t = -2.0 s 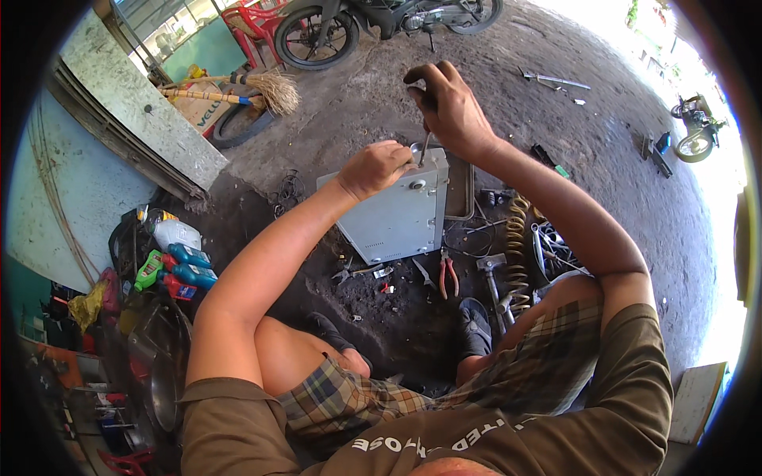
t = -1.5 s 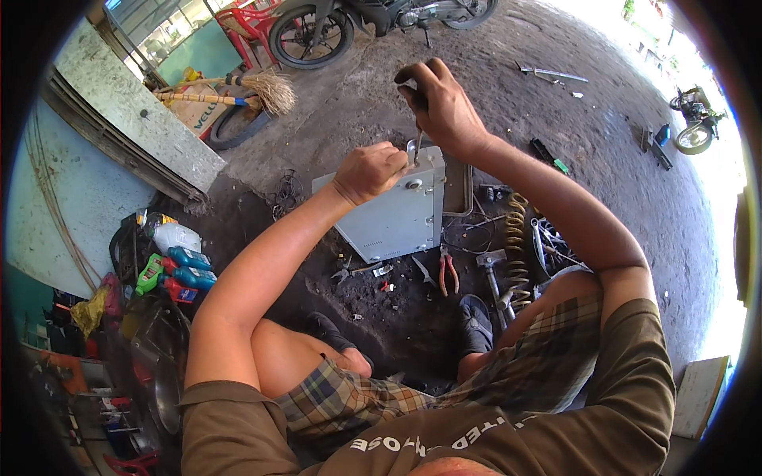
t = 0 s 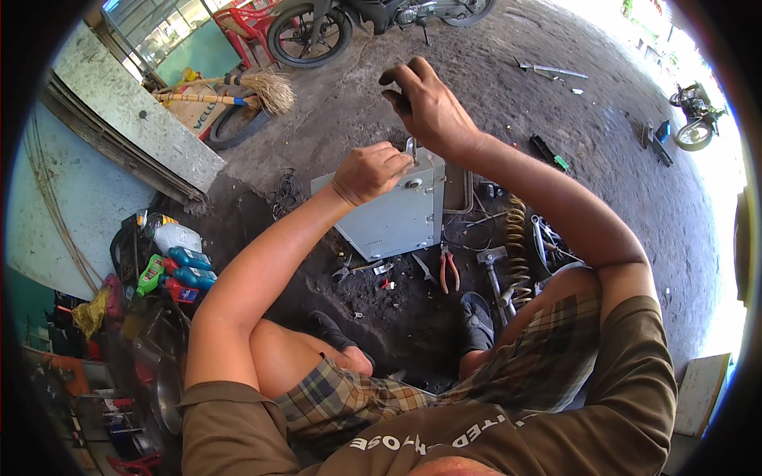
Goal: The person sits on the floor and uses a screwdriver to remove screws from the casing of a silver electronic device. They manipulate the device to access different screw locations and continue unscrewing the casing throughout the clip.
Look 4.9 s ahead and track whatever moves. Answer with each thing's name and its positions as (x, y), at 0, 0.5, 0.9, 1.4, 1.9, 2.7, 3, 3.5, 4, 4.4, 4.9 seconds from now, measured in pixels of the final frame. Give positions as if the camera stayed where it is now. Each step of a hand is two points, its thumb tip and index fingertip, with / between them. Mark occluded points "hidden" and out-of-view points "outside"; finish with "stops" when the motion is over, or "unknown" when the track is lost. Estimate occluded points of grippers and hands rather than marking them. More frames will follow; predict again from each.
red-handled screwdriver: (412, 133) (408, 130) (409, 128) (410, 127) (410, 128) (412, 126) (411, 127) (422, 122) (420, 122) (436, 100) (474, 163)
left hand: (406, 170)/(408, 161) (406, 170)/(406, 163) (404, 172)/(406, 165) (404, 172)/(409, 164) (405, 173)/(407, 165) (406, 173)/(408, 165) (404, 173)/(409, 165) (405, 175)/(410, 167) (409, 172)/(411, 164) (408, 175)/(417, 166) (404, 153)/(404, 142)
right hand: (388, 97)/(388, 79) (387, 102)/(406, 87) (393, 109)/(401, 102) (402, 117)/(408, 108) (395, 117)/(403, 106) (400, 114)/(413, 106) (398, 116)/(411, 105) (414, 102)/(421, 97) (420, 109)/(413, 94) (424, 74)/(422, 64) (422, 148)/(418, 144)

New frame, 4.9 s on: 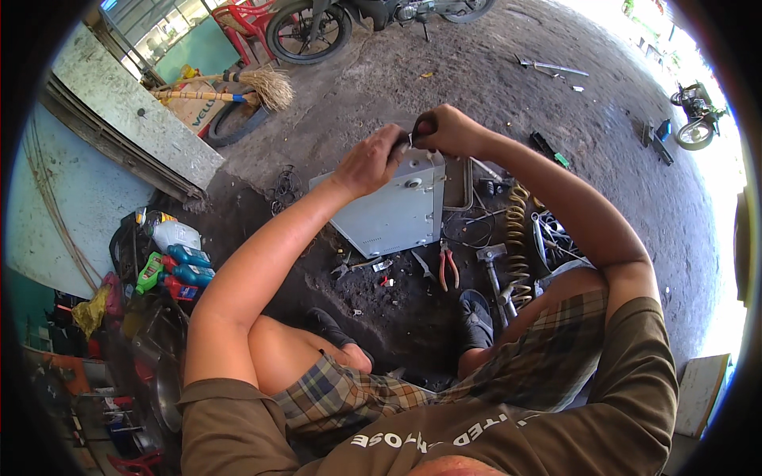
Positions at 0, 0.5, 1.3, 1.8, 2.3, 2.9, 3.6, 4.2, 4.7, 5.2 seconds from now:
red-handled screwdriver: (474, 159) (450, 165) (490, 148) (432, 143) (384, 106) (319, 143) (311, 146) (315, 144) (317, 141) (315, 136)
left hand: (403, 149)/(403, 138) (398, 136)/(397, 129) (399, 130)/(396, 124) (354, 163)/(351, 145) (354, 197)/(339, 171) stops
right hand: (422, 144)/(417, 141) (410, 137)/(406, 139) (431, 128)/(443, 124) (416, 173)/(418, 150) (349, 86)/(346, 81) (290, 119)/(294, 115) (277, 128)/(283, 118) (290, 132)/(290, 129) (305, 132)/(308, 124) (309, 136)/(308, 116)

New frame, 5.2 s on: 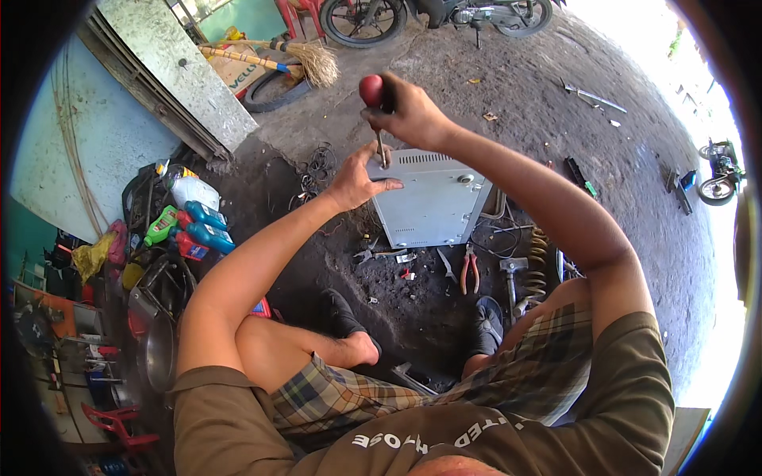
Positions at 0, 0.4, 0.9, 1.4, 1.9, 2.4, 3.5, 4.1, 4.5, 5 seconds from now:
red-handled screwdriver: (375, 117) (383, 123) (377, 124) (366, 126) (372, 120) (373, 121) (376, 120) (370, 123) (378, 118) (433, 109)
left hand: (401, 187)/(387, 159) (399, 188)/(388, 154) (392, 186)/(388, 157) (393, 185)/(387, 159) (395, 185)/(387, 160) (392, 185)/(385, 157) (393, 185)/(385, 160) (393, 185)/(382, 161) (389, 179)/(383, 160) (381, 161)/(382, 152)
right hand: (369, 116)/(371, 96) (384, 152)/(377, 138) (377, 147)/(372, 131) (371, 146)/(371, 130) (373, 146)/(372, 128) (370, 147)/(372, 129) (373, 145)/(374, 120) (375, 147)/(373, 131) (386, 137)/(380, 124) (432, 119)/(429, 124)

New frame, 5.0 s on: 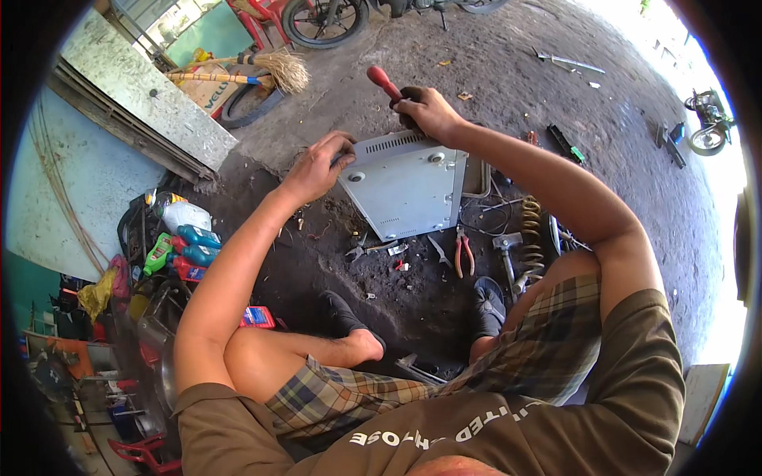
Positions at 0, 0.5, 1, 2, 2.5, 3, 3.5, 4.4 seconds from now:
red-handled screwdriver: (396, 96) (405, 86) (414, 79) (467, 102) (437, 156) (446, 168) (477, 178) (500, 206)
left hand: (352, 157)/(351, 147) (391, 116)/(387, 110) (408, 126)/(397, 96) (435, 152)/(429, 109) (430, 150)/(428, 109) (417, 118)/(431, 107) (422, 111)/(433, 112) (430, 155)/(428, 107)
right hand: (396, 106)/(395, 112) (400, 96)/(393, 106) (408, 88)/(405, 96) (454, 113)/(461, 103) (444, 155)/(440, 145) (450, 156)/(450, 148) (484, 170)/(485, 159) (497, 211)/(501, 213)

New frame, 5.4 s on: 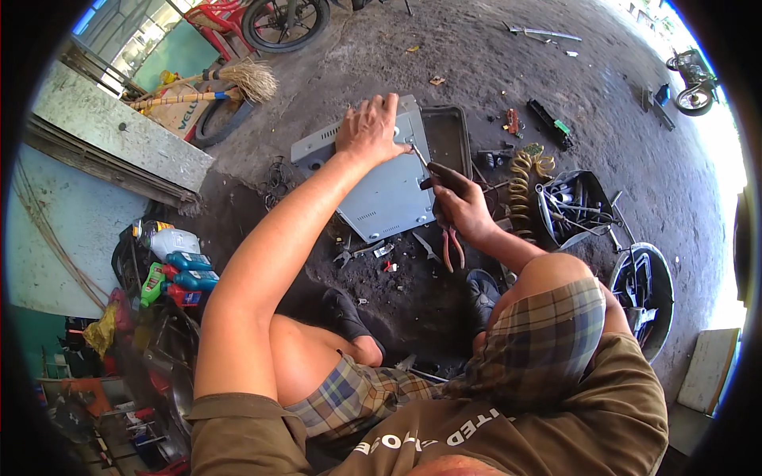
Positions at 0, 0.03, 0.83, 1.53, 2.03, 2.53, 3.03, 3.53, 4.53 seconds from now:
right hand: (438, 187)/(430, 170) (437, 187)/(429, 171) (435, 185)/(426, 171) (439, 168)/(427, 171) (428, 167)/(424, 176) (425, 163)/(431, 180) (427, 153)/(420, 155) (438, 169)/(427, 167) (427, 169)/(418, 165)

